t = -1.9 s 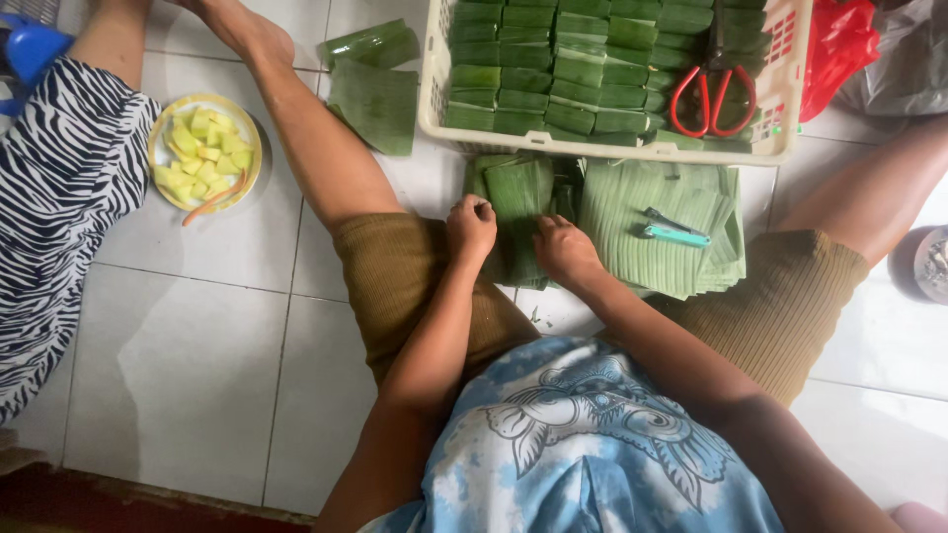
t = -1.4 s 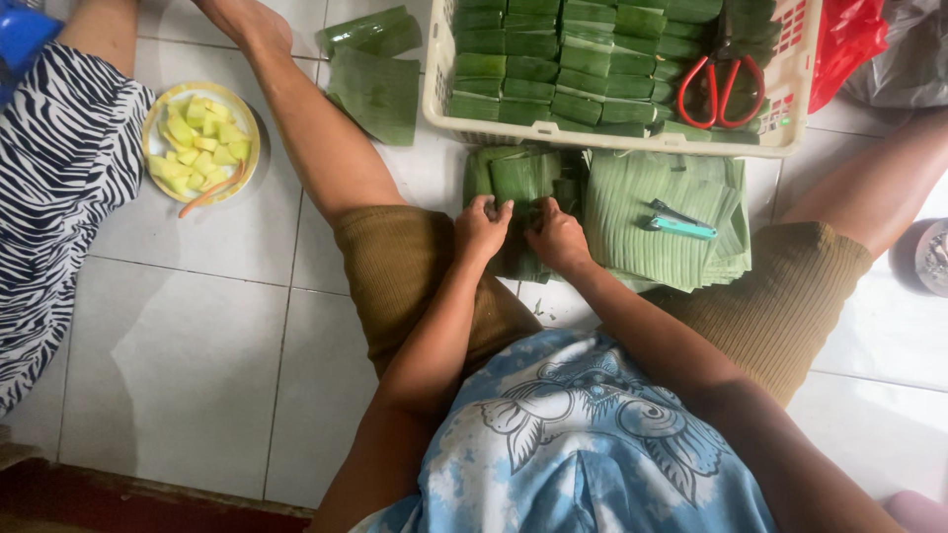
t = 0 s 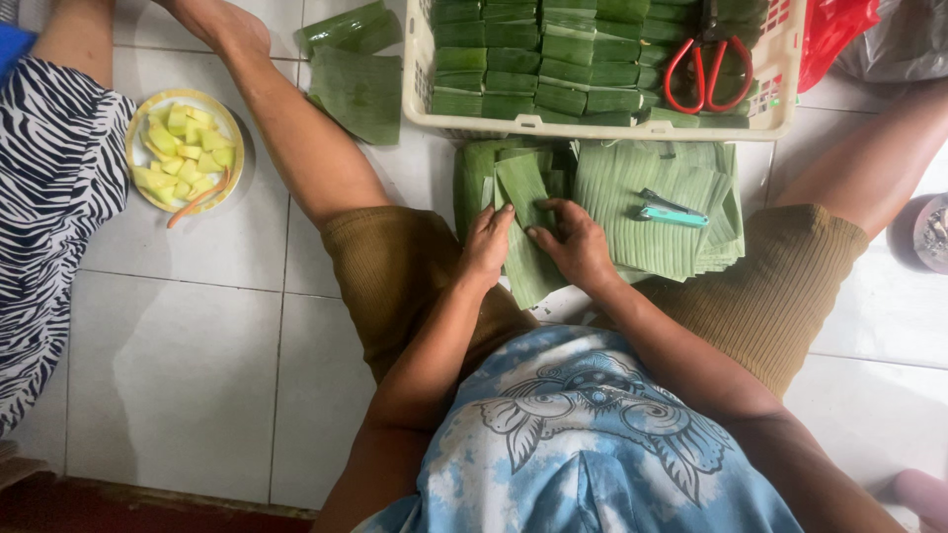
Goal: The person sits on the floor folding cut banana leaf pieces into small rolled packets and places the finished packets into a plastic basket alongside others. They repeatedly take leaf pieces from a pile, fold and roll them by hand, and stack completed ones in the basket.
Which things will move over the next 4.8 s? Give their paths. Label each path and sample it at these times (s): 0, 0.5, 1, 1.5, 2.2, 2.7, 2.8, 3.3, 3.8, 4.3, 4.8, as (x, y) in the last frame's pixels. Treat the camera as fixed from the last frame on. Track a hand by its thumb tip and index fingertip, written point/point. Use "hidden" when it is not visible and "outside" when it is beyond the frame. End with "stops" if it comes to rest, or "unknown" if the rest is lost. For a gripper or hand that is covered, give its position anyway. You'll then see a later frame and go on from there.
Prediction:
narrow banana leaf strip: (529, 225) (549, 221) (530, 231) (527, 232) (556, 240) (583, 227) (578, 229) (568, 254) (566, 297) (622, 209) (625, 205)
small leaf-wrapped packet: hidden hidden hidden (617, 31) (546, 232) (573, 255) (571, 259) (566, 265) (565, 299) (621, 209) (624, 205)
left hand: (510, 205)/(522, 203) (531, 206)/(534, 202) (521, 212)/(517, 217) (517, 212)/(531, 212) (534, 207)/(549, 209) (574, 245)/(585, 241) (565, 240)/(576, 236) (550, 242)/(566, 232) (568, 290)/(566, 287) (558, 193)/(549, 184) (564, 190)/(554, 195)
right hand: (535, 230)/(545, 204) (558, 216)/(568, 190) (621, 86)/(622, 71) (615, 46)/(628, 14) (584, 262)/(563, 230) (585, 257)/(613, 210) (588, 260)/(611, 215) (578, 286)/(585, 257) (573, 305)/(567, 269) (625, 209)/(636, 193) (633, 204)/(639, 193)

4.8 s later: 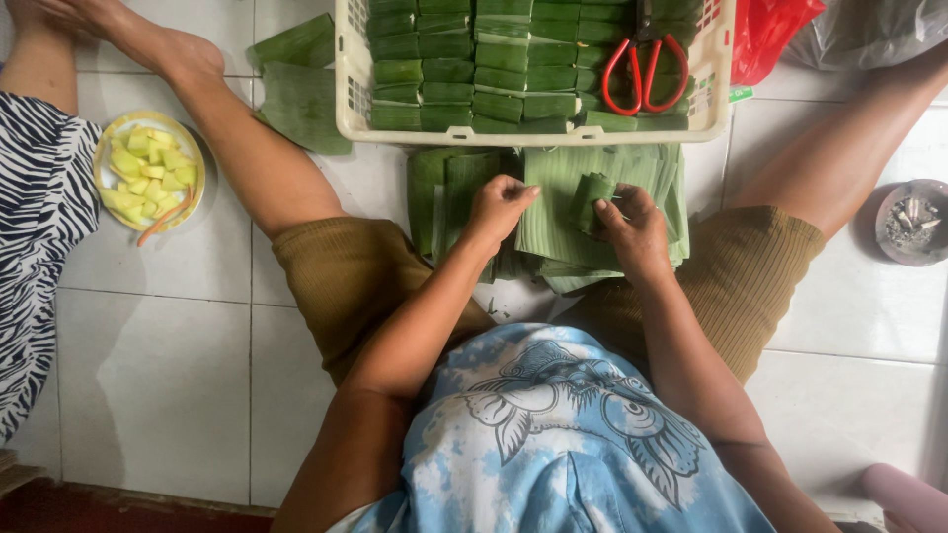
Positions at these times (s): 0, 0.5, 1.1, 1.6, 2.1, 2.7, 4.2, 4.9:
narrow banana leaf strip: (592, 203) (602, 195) (591, 222) (568, 234) (543, 246) hidden (544, 243) hidden
small leaf-wrapped packet: (592, 203) (602, 195) (591, 222) (568, 234) (543, 246) hidden (544, 243) hidden
wide ribbed banana leaf wrapper: (570, 204) (568, 220) (560, 220) (574, 208) (509, 242) (499, 254) (502, 266) (489, 259)
left hand: (536, 189)/(527, 194) (548, 203)/(546, 204) (564, 224)/(567, 223) (527, 213)/(526, 212) (489, 212)/(538, 213) (538, 213)/(536, 183) (522, 237)/(547, 237) (535, 250)/(536, 221)
right hand: (600, 202)/(609, 189) (615, 193)/(626, 182) (586, 210)/(589, 203) (653, 200)/(653, 201) (556, 254)/(552, 246) (541, 254)/(545, 245) (558, 252)/(565, 240) (541, 261)/(542, 225)

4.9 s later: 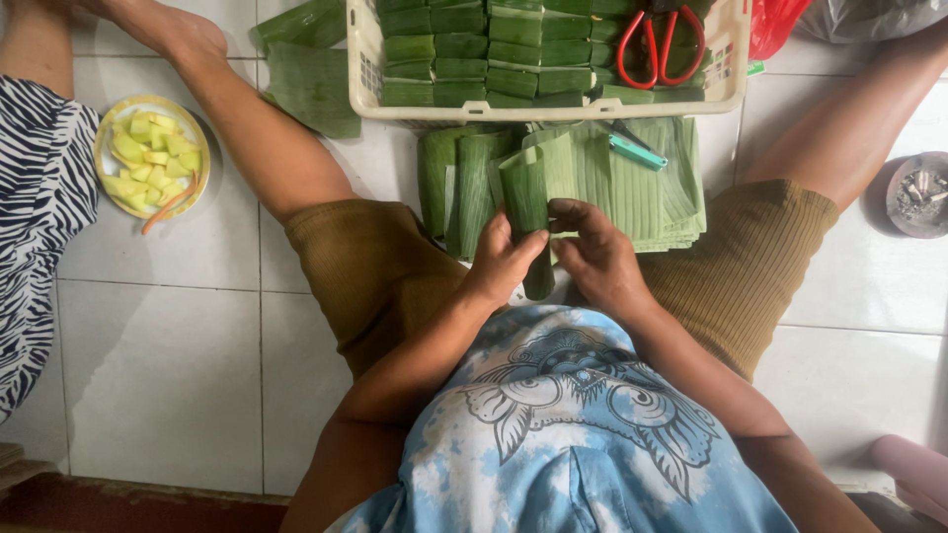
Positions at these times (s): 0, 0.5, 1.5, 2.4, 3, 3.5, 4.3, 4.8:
small turquoise stapler: (634, 147) (634, 147) (634, 147) (634, 147) (634, 147) (628, 164) (546, 274) (556, 250)
wide ribbed banana leaf wrapper: (530, 219) (547, 220) (547, 291) (554, 290) (533, 268) (517, 271) (502, 313) (510, 290)
left hand: (546, 231)/(546, 203) (542, 233)/(538, 195) (533, 244)/(538, 232) (553, 245)/(545, 236) (523, 212)/(548, 226) (517, 217)/(529, 226) (537, 256)/(535, 254) (528, 240)/(531, 239)
right hand: (553, 242)/(553, 205) (561, 241)/(566, 203) (561, 235)/(553, 228) (563, 242)/(569, 228) (580, 207)/(573, 191) (634, 174)/(639, 144) (548, 289)/(559, 247) (561, 255)/(558, 215)

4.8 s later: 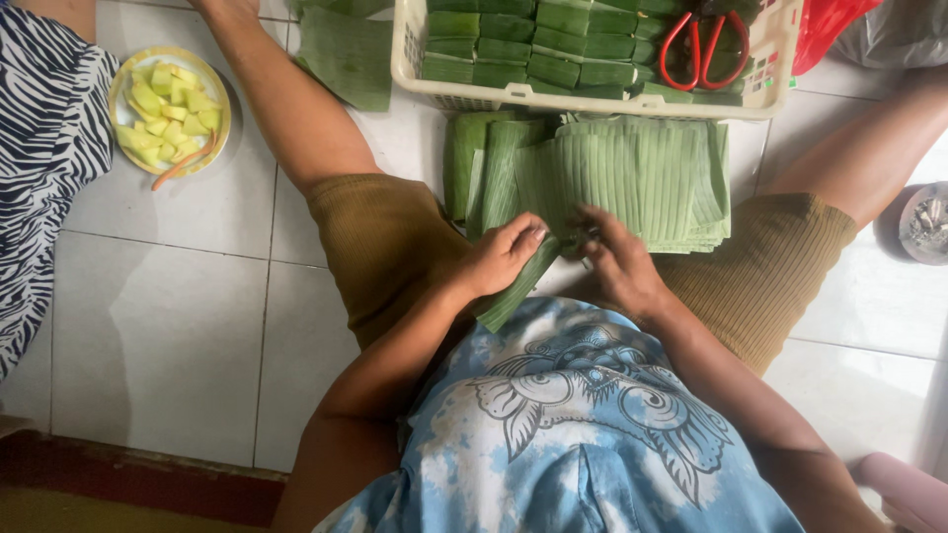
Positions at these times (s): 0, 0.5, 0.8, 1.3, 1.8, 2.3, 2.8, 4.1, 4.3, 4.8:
small turquoise stapler: (588, 240) (622, 252) (610, 275) (615, 280) (608, 283) (601, 286) (595, 289) (570, 278) (567, 275) (610, 255)
wide ribbed banana leaf wrapper: (520, 283) (560, 224) (562, 226) (563, 277) (549, 301) (551, 301) (553, 284) (538, 296) (536, 295) (558, 228)
left hand: (544, 234)/(545, 233) (534, 226)/(546, 170) (575, 250)/(558, 195) (568, 244)/(572, 234) (531, 275)/(540, 265) (556, 289)/(543, 263) (548, 247)/(559, 250) (551, 257)/(555, 258) (547, 257)/(551, 257) (548, 193)/(567, 187)
right hand: (577, 250)/(577, 211) (597, 247)/(605, 211) (587, 274)/(593, 249) (587, 249)/(588, 235) (561, 273)/(559, 260) (565, 283)/(565, 270) (577, 250)/(575, 251) (554, 290)/(570, 255) (552, 287)/(570, 259) (578, 248)/(581, 229)

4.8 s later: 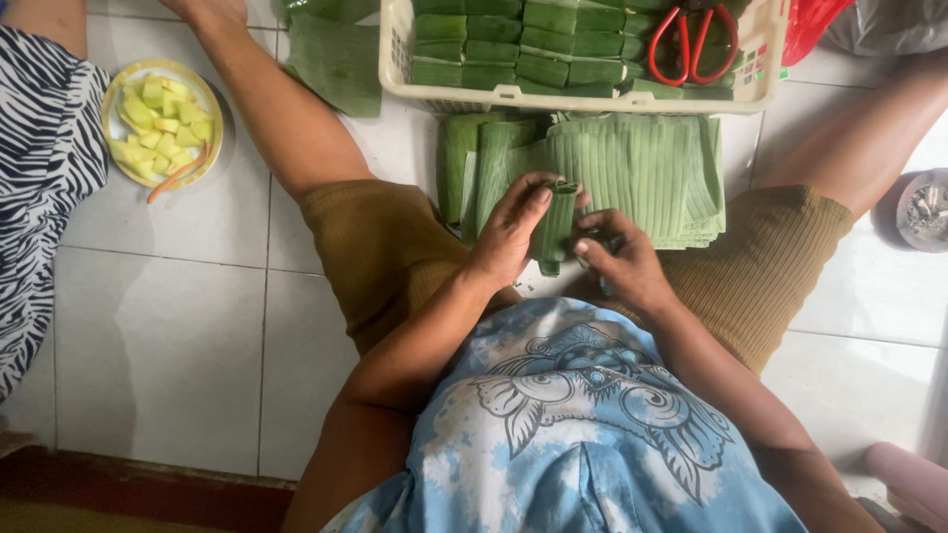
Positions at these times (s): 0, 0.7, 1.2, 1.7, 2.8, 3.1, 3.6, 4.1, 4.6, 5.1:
small turquoise stapler: (607, 252) (645, 65) outside (602, 167) (590, 207) (582, 205) (556, 229) hidden hidden hidden
wide ribbed banana leaf wrapper: (554, 227) (602, 2) hidden hidden hidden hidden hidden hidden hidden hidden
narrow banana leaf strip: (495, 167) (495, 167) (495, 167) (495, 167) (506, 180) (528, 192) (536, 204) (514, 202) (518, 201) (555, 223)
small leaf-wrapped packet: hidden hidden hidden (595, 78) (595, 78) (595, 78) (595, 78) (596, 69) (594, 92) (555, 207)
left hand: (542, 192)/(561, 186) (519, 193)/(520, 182) (502, 194)/(495, 180) (487, 187)/(461, 168) (478, 178)/(481, 173) (509, 193)/(512, 188) (526, 193)/(528, 196) (513, 193)/(519, 184) (515, 187)/(522, 183) (543, 192)/(546, 183)
right hand: (575, 246)/(578, 227) outside outside (462, 71)/(454, 50) (557, 203)/(557, 193) (553, 202)/(560, 197) (538, 223)/(544, 191) (604, 94)/(603, 64) (596, 121)/(605, 96) (566, 215)/(567, 188)

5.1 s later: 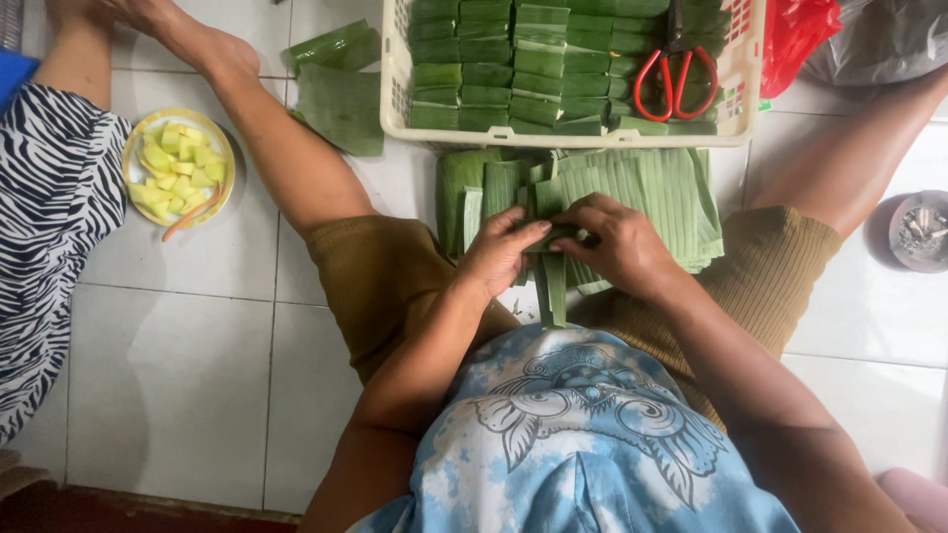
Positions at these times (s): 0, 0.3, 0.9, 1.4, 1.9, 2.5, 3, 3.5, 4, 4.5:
small turquoise stapler: hidden hidden hidden (613, 278) (627, 280) hidden hidden (631, 243) (621, 262) (599, 273)
narrow banana leaf strip: (550, 255) (555, 246) (566, 227) (570, 254) (556, 252) (555, 253) (561, 252) (598, 213) (592, 212) hidden
small leaf-wrapped packet: (551, 237) (546, 229) (560, 258) (571, 255) (551, 247) (555, 253) (561, 252) (599, 213) (594, 212) hidden
wide ribbed banana leaf wrapper: (600, 185) (600, 185) (600, 185) (600, 185) (600, 185) (600, 185) (600, 185) (600, 185) (600, 225) (620, 231)
left hand: (541, 221)/(544, 212) (542, 219)/(545, 210) (557, 248)/(565, 242) (545, 248)/(562, 238) (539, 239)/(543, 233) (552, 246)/(556, 242) (559, 249)/(546, 232) (540, 235)/(537, 232) (545, 220)/(543, 218) (540, 217)/(533, 190)
right hand: (563, 243)/(564, 218) (578, 280)/(577, 260) (578, 276)/(584, 249) (580, 273)/(591, 250) (596, 270)/(597, 258) (589, 272)/(590, 263) (571, 265)/(576, 232) (604, 224)/(612, 210) (603, 221)/(605, 213) (590, 230)/(585, 224)

